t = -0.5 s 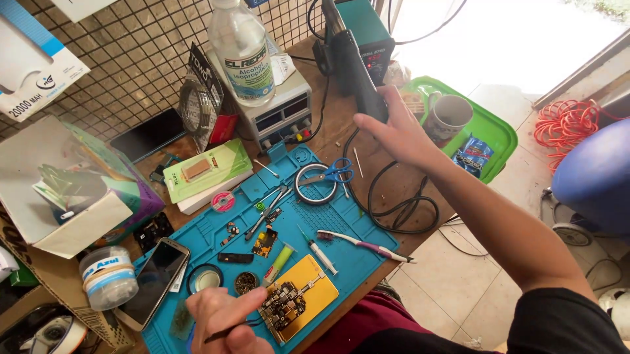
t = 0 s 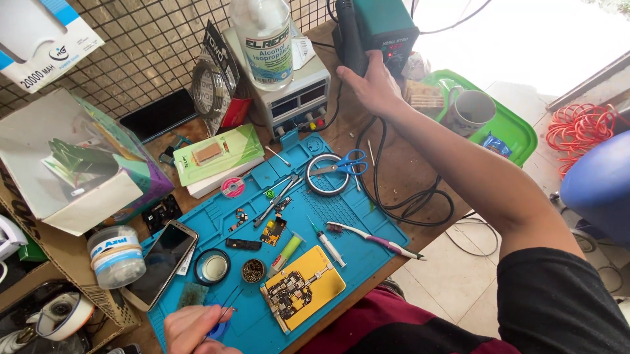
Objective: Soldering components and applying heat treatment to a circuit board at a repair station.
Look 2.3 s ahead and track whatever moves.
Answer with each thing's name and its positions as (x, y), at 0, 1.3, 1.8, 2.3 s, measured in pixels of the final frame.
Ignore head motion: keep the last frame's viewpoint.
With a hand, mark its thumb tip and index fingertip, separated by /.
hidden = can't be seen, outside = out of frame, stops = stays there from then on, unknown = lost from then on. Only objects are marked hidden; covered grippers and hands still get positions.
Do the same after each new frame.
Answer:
black tweezers: (224, 311) (296, 280) (310, 276) (269, 282)
left hand: (210, 339)/(214, 304) (294, 293)/(297, 288) (305, 282)/(305, 284) (269, 287)/(265, 290)
right hand: (339, 68)/(368, 54) (341, 315)/(321, 293) (321, 280)/(317, 265) (339, 248)/(342, 227)

